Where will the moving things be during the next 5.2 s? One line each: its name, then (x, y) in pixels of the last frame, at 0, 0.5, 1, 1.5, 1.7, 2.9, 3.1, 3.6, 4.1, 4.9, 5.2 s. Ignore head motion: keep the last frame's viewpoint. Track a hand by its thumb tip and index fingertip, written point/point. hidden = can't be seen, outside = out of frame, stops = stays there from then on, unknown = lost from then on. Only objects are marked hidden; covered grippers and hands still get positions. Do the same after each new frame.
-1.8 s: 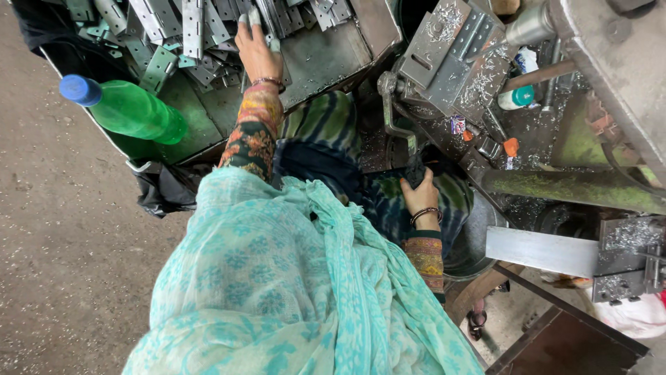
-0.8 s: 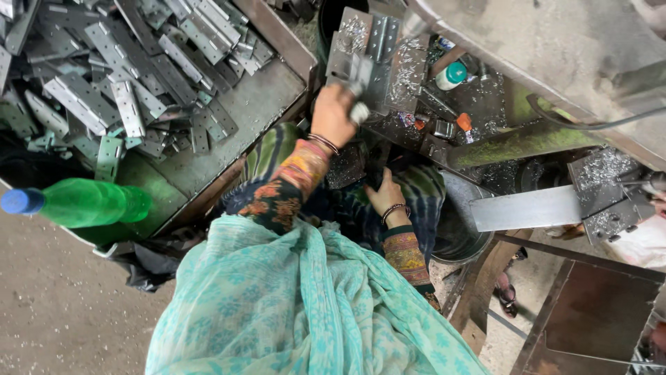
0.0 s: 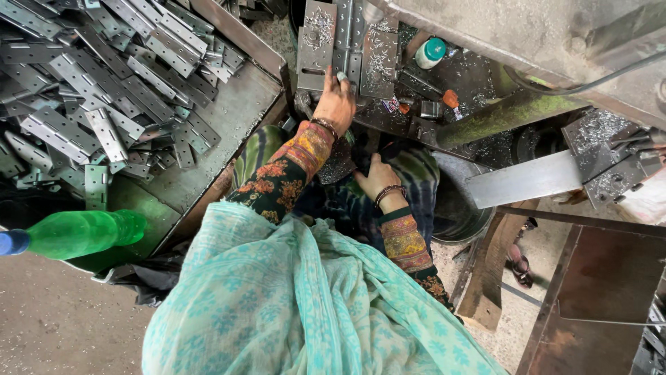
metal crank lever with black grip: (357, 141) (357, 142) (351, 128) (344, 112) (344, 112) (356, 140) (348, 151) (353, 141) (347, 148) (346, 147) (351, 142)
steel hinge: (351, 26) (351, 26) (351, 26) (351, 26) (351, 26) (348, 4) (349, 2) outside outside outside hidden
steel hinge: (348, 71) (349, 67) (350, 79) (349, 75) (348, 69) (347, 54) (347, 51) (344, 45) (344, 42) (344, 28) (349, 30)
left hand: (346, 107)/(342, 90) (349, 105)/(346, 90) (344, 107)/(335, 87) (344, 109)/(338, 89) (344, 108)/(338, 91) (341, 80)/(340, 64) (338, 80)/(339, 67) (339, 79)/(338, 64) (336, 81)/(337, 67) (342, 78)/(339, 62) (335, 75)/(336, 69)
right hand: (355, 175)/(376, 161) (358, 174)/(379, 153) (353, 129)/(367, 92) (347, 134)/(363, 90) (347, 135)/(362, 88) (352, 180)/(371, 159) (346, 185)/(366, 164) (352, 178)/(371, 156) (345, 182)/(364, 161) (344, 184)/(364, 161) (351, 180)/(369, 160)

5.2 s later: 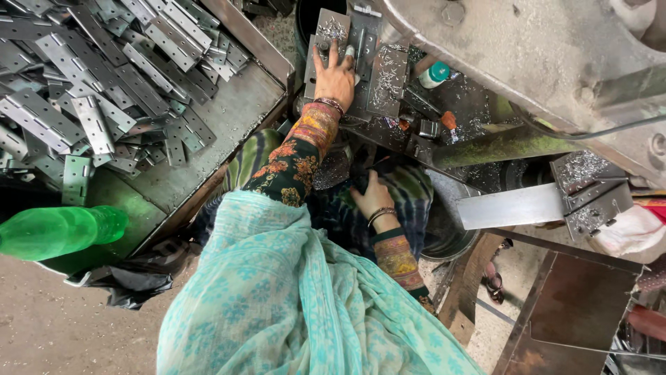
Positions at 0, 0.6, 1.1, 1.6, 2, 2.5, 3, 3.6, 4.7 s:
steel hinge: (361, 44) (362, 38) (362, 33) (362, 34) (364, 31) (359, 62) (355, 100) (382, 108) (357, 83)
left hand: (344, 85)/(345, 80) (344, 78)/(348, 69) (351, 66)/(353, 54) (352, 63)/(352, 52) (352, 62)/(354, 49) (352, 87)/(349, 78) (346, 126)/(347, 115) (358, 113)/(361, 108) (355, 108)/(346, 100)
right hand: (352, 190)/(370, 171) (349, 191)/(369, 170) (344, 193)/(364, 176) (351, 190)/(371, 170) (344, 192)/(365, 174) (356, 185)/(378, 163) (355, 187)/(378, 166) (396, 121)/(401, 112) (368, 151)/(372, 131)

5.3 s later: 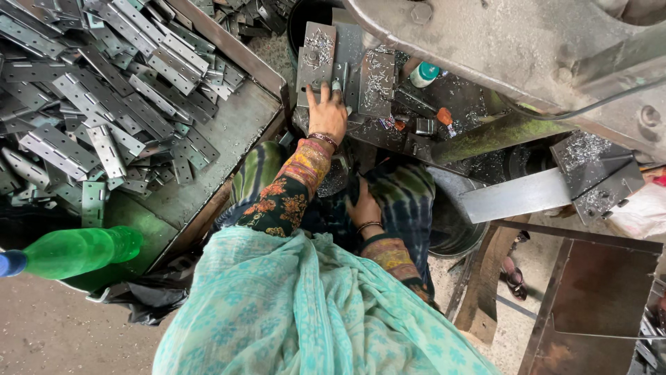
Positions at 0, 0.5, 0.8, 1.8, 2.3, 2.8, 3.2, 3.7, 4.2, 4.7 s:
steel hinge: (346, 87) (346, 76) (348, 76) (346, 67) (342, 60) (348, 53) (344, 57) (349, 49) (344, 57) (349, 45)
left hand: (344, 110)/(337, 110) (340, 106)/(339, 98) (341, 100)/(341, 87) (336, 103)/(338, 92) (336, 86)/(334, 75) (340, 83)/(342, 74) (343, 86)/(341, 82) (345, 77)/(343, 75) (337, 89)/(335, 84) (345, 77)/(343, 68)

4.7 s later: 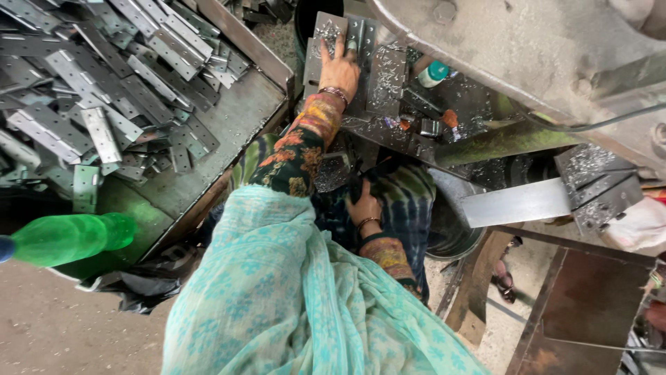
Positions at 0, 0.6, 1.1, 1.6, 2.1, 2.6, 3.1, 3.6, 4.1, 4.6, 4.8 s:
steel hinge: (360, 41) (353, 47) (353, 47) (353, 47) (353, 47) (353, 47) (353, 47) (353, 37) (351, 29) (353, 19) (354, 18)
steel hinge: hidden hidden (167, 151) (171, 151) (179, 172) (260, 120) (343, 95) (346, 85) (345, 79) (348, 69) (349, 67)
left hand: (352, 72)/(351, 64) (286, 121)/(283, 98) (195, 166)/(176, 156) (185, 175)/(172, 157) (173, 186)/(150, 167) (256, 136)/(235, 111) (332, 124)/(324, 104) (339, 110)/(335, 108) (341, 108)/(336, 100) (342, 98)/(342, 86) (339, 98)/(341, 86)

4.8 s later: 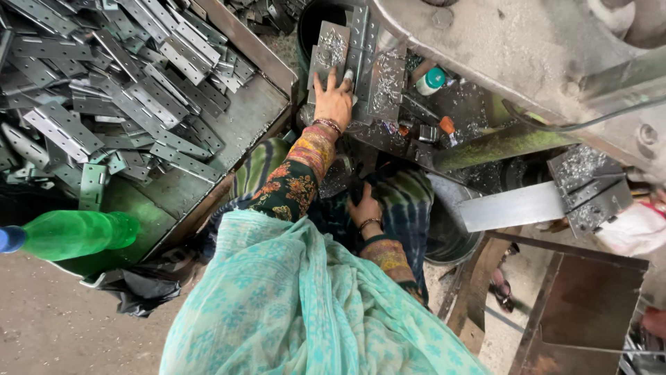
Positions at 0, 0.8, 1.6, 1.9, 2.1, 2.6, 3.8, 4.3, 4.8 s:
steel hinge: (358, 72) (358, 64) (365, 51) (360, 57) (356, 90) (358, 114) (354, 94) (355, 86) (358, 71)
left hand: (348, 102)/(350, 91) (346, 90)/(348, 81) (354, 80)/(355, 71) (349, 85)/(351, 74) (348, 120)/(341, 113) (348, 135)/(350, 124) (349, 119)/(344, 107) (348, 114)/(347, 101) (352, 100)/(349, 89)
right hand: (350, 199)/(368, 180) (349, 200)/(369, 180) (347, 204)/(367, 185) (353, 200)/(372, 181) (356, 199)/(375, 178) (358, 195)/(378, 177) (357, 176)/(367, 155) (348, 201)/(366, 180) (349, 197)/(368, 177)

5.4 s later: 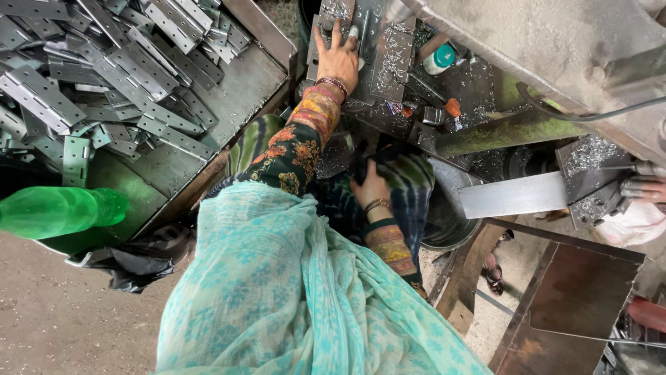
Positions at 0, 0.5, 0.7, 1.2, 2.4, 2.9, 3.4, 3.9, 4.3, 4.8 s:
steel hinge: hidden hidden hidden hidden hidden (188, 137) (192, 137) (223, 89) (357, 83) (355, 75)
left hand: (350, 63)/(351, 53) (354, 70)/(350, 59) (354, 71)/(351, 60) (352, 67)/(356, 55) (242, 134)/(232, 113) (202, 150)/(205, 137) (201, 150)/(204, 136) (234, 99)/(210, 74) (362, 117)/(357, 99) (365, 107)/(356, 81)

